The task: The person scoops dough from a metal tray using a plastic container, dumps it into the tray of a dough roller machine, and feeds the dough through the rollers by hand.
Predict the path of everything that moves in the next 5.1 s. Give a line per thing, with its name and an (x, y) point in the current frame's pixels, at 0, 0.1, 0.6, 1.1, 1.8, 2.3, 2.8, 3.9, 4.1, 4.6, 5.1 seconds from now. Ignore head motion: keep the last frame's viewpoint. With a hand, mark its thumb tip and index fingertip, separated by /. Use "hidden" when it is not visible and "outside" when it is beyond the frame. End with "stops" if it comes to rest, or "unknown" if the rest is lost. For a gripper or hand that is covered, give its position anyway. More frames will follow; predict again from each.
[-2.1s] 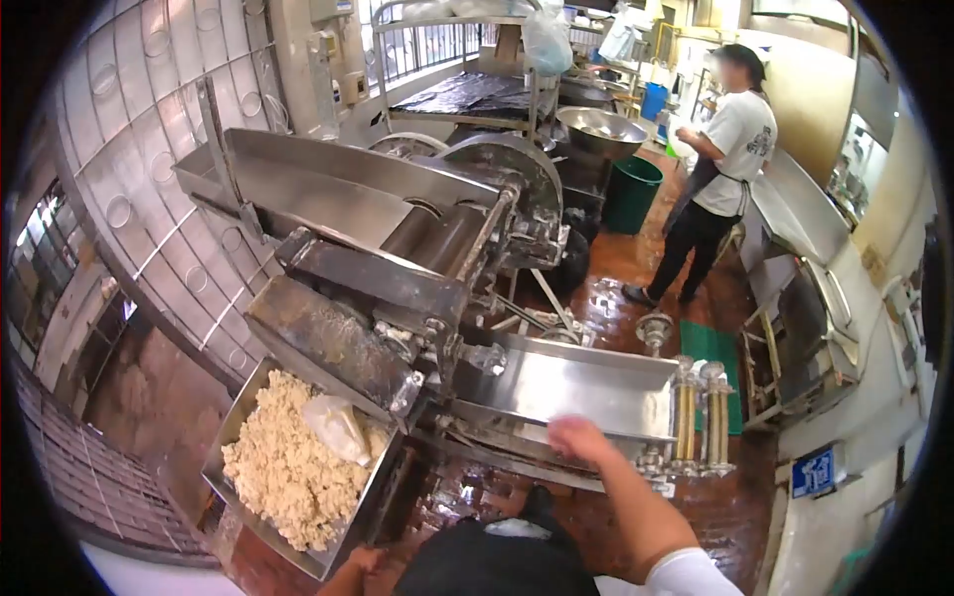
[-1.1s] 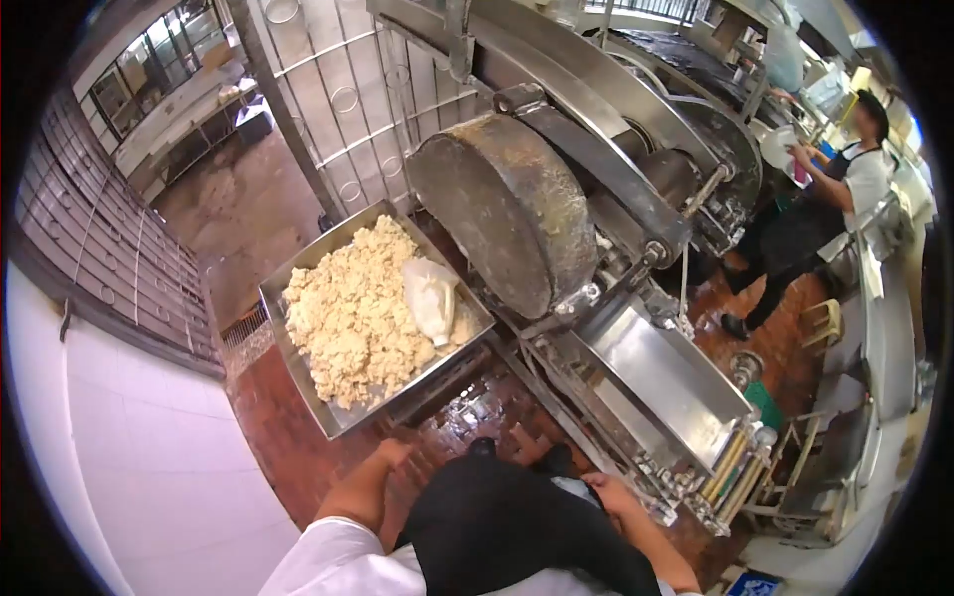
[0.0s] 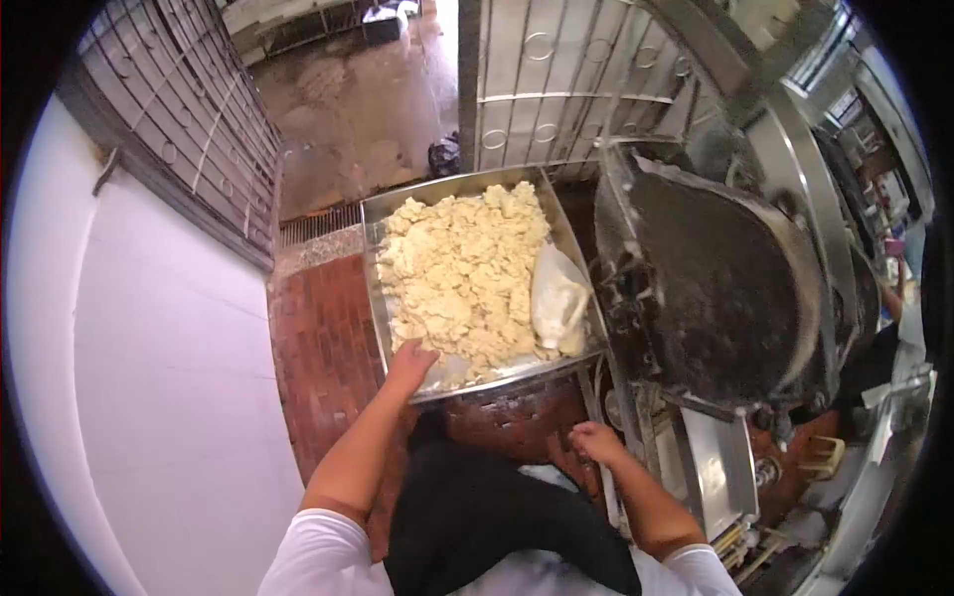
large lump of dough: hidden hidden (441, 301) (439, 308) (444, 328) (445, 321) (455, 270) (739, 158) (841, 122) (766, 108) (844, 85)
small lump of dough: hidden hidden hidden hidden hidden hidden hidden (464, 152) (428, 198) (536, 239) (801, 137)
left hand: (434, 353)/(421, 344) (430, 334)/(418, 316) (432, 306)/(429, 280) (433, 301)/(413, 289) (438, 322)/(428, 335) (439, 318)/(439, 317) (427, 254)/(455, 259) (468, 125)/(477, 127) (419, 177)/(441, 180) (536, 202)/(547, 221) (773, 93)/(789, 118)
right hand: (568, 436)/(570, 439) (531, 420)/(539, 417) (451, 314)/(459, 291) (446, 321)/(463, 298) (447, 338)/(466, 341) (438, 315)/(461, 311) (465, 253)/(462, 257) (764, 162)/(707, 144) (869, 119)/(833, 94) (760, 97)/(755, 117) (830, 167)/(819, 114)

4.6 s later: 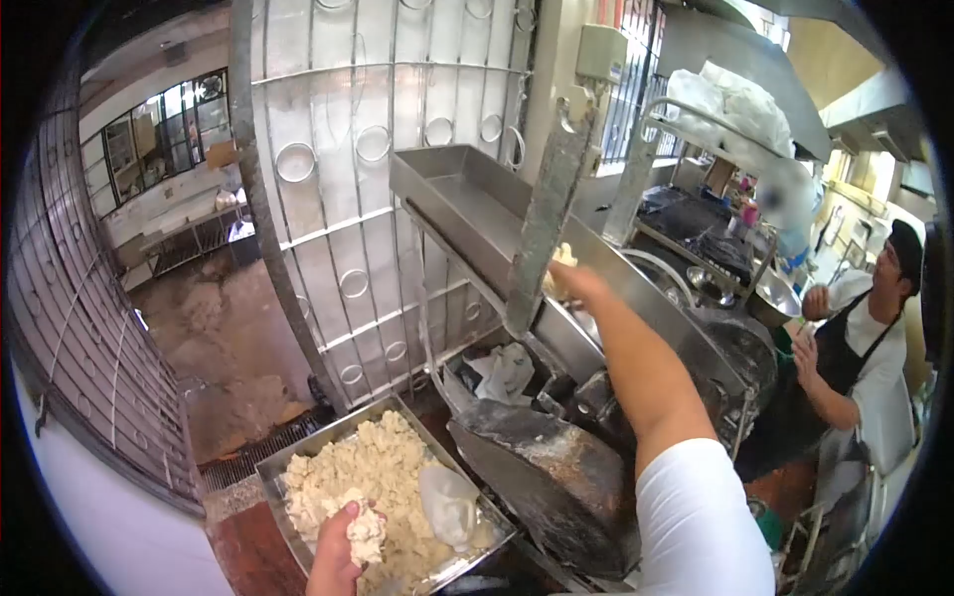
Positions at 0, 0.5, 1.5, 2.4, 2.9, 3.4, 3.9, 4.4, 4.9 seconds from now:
white cut plastic jug scoop: (450, 505) (450, 505) (450, 505) (451, 504) (400, 525) (431, 531) (437, 516) (455, 500) (430, 500)
large lump of dough: (560, 270) (587, 281) hidden hidden hidden hidden hidden hidden hidden
small lump of dough: (362, 529) (526, 406) (573, 279) hidden hidden hidden hidden hidden hidden
left hand: (349, 504)/(369, 507) (478, 381)/(522, 371) (321, 561)/(335, 559) (328, 531)/(320, 531) (343, 535)/(335, 544) (342, 550)/(346, 562) (359, 547)/(342, 535) (431, 538)/(431, 530) (382, 565)/(380, 555)
right hand: (549, 264)/(556, 280) (560, 435)/(558, 345) (578, 302)/(585, 286) (469, 513)/(482, 503) (414, 523)/(422, 526) (412, 551)/(433, 541) (414, 531)/(438, 522) (441, 532)/(455, 524) (422, 531)/(439, 520)

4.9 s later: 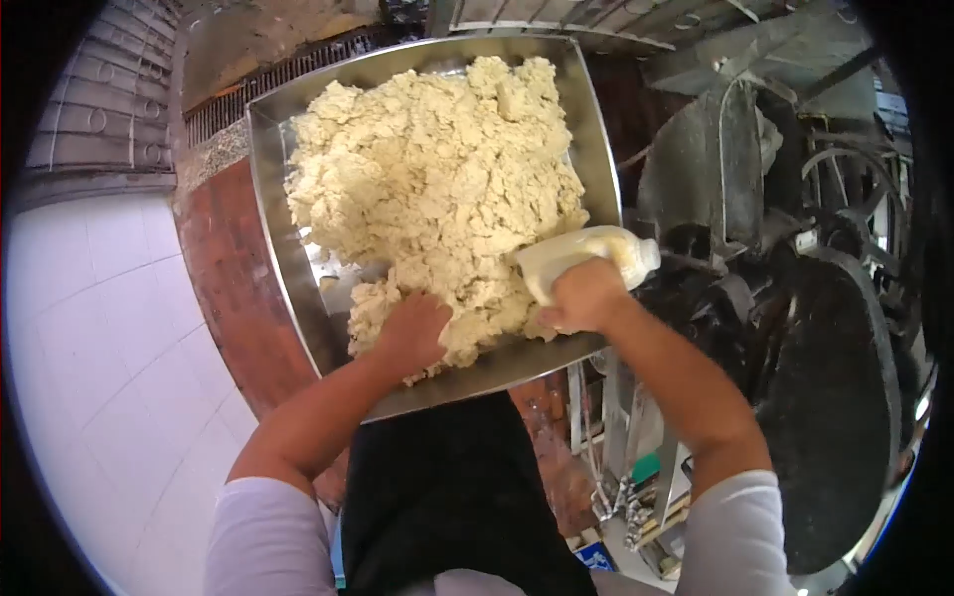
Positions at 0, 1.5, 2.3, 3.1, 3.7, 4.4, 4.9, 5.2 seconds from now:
white cut plastic jug scoop: (584, 264) (539, 308) (524, 305) (526, 308) (536, 334) (651, 557) hidden hidden
left hand: (442, 344)/(444, 321) (350, 289)/(338, 284) (455, 338)/(437, 307) (465, 332)/(472, 292) (375, 305)/(374, 289) (243, 301)/(335, 272) (360, 225)/(412, 226) (790, 334)/(744, 269)
right hand: (549, 319)/(578, 304) (493, 341)/(529, 339) (480, 323)/(510, 324) (480, 312)/(508, 319) (513, 366)/(548, 368) outside unknown

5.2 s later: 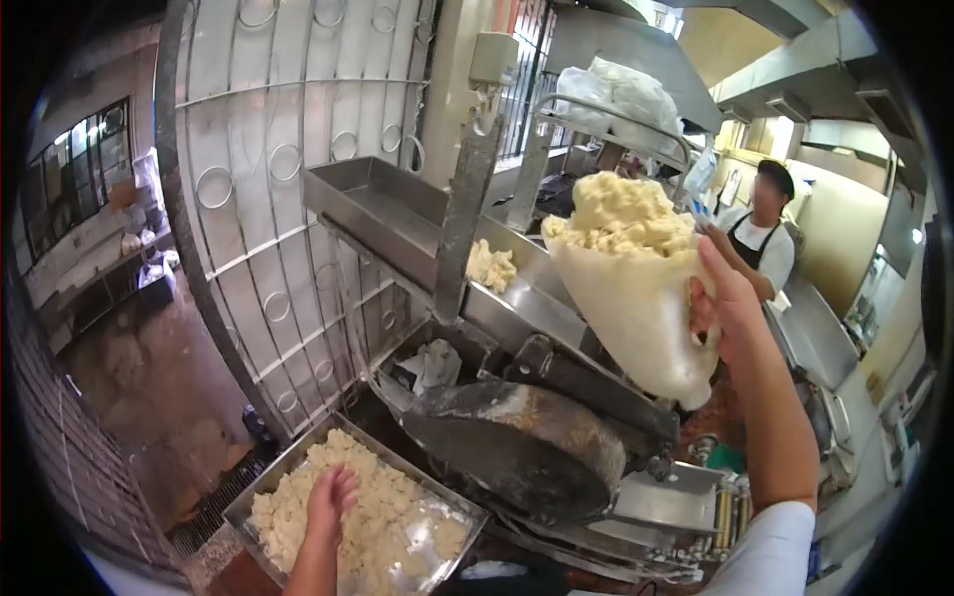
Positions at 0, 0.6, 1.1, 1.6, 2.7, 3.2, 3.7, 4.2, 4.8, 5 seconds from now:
white cut plastic jug scoop: (638, 305) (599, 250) (611, 246) (637, 299) (603, 230) (636, 242) (681, 344) (364, 538) (423, 504) (439, 513)
left hand: (327, 473)/(341, 467) (532, 263)/(508, 248) (533, 264)/(506, 228) (477, 231)/(469, 236) (509, 240)/(498, 217) (546, 288)/(539, 270) (449, 384)/(447, 368) outside outside outside
right hand: (702, 240)/(694, 289) (565, 292)/(585, 274) (579, 268)/(607, 264) (601, 319)/(621, 314) (569, 274)/(589, 259) (608, 261)/(631, 258) (724, 354)/(721, 364) (434, 549)/(449, 538) (425, 539)/(428, 529) (442, 537)/(446, 535)

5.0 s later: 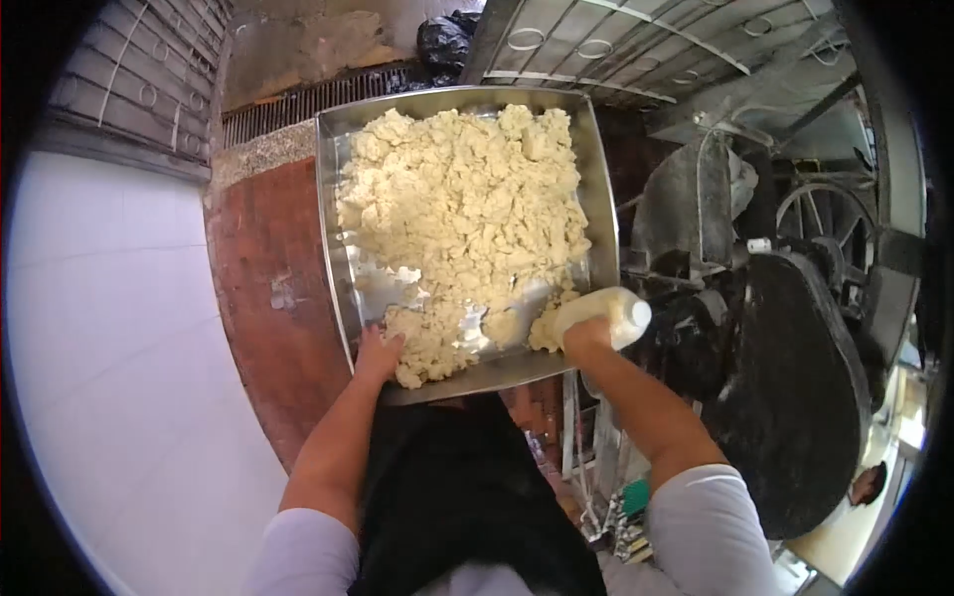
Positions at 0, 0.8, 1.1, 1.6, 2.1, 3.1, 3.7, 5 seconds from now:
white cut plastic jug scoop: (599, 317) (487, 324) (492, 324) (496, 325) (498, 330) (503, 339) (607, 442) hidden
left hand: (403, 337)/(372, 326) (400, 330)/(389, 325) (430, 328)/(421, 330) (450, 335)/(443, 342) (445, 376)/(419, 341) (449, 343)/(432, 324) (609, 394)/(607, 317) (452, 323)/(440, 322)
right hand: (575, 345)/(577, 343) (455, 354)/(480, 347) (465, 345)/(488, 342) (476, 349)/(499, 345) (479, 352)/(499, 347) (523, 340)/(543, 358) (629, 439)/(603, 455) unknown

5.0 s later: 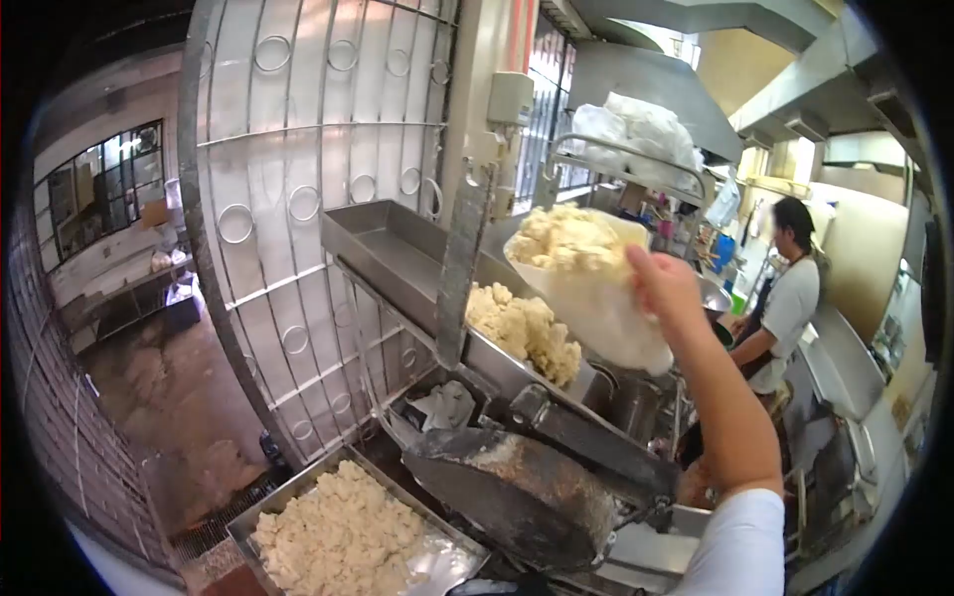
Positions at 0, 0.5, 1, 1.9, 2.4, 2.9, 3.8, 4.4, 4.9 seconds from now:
white cut plastic jug scoop: (593, 298) hidden hidden (608, 273) (624, 301) (622, 303) (666, 302) (256, 524) (412, 574)

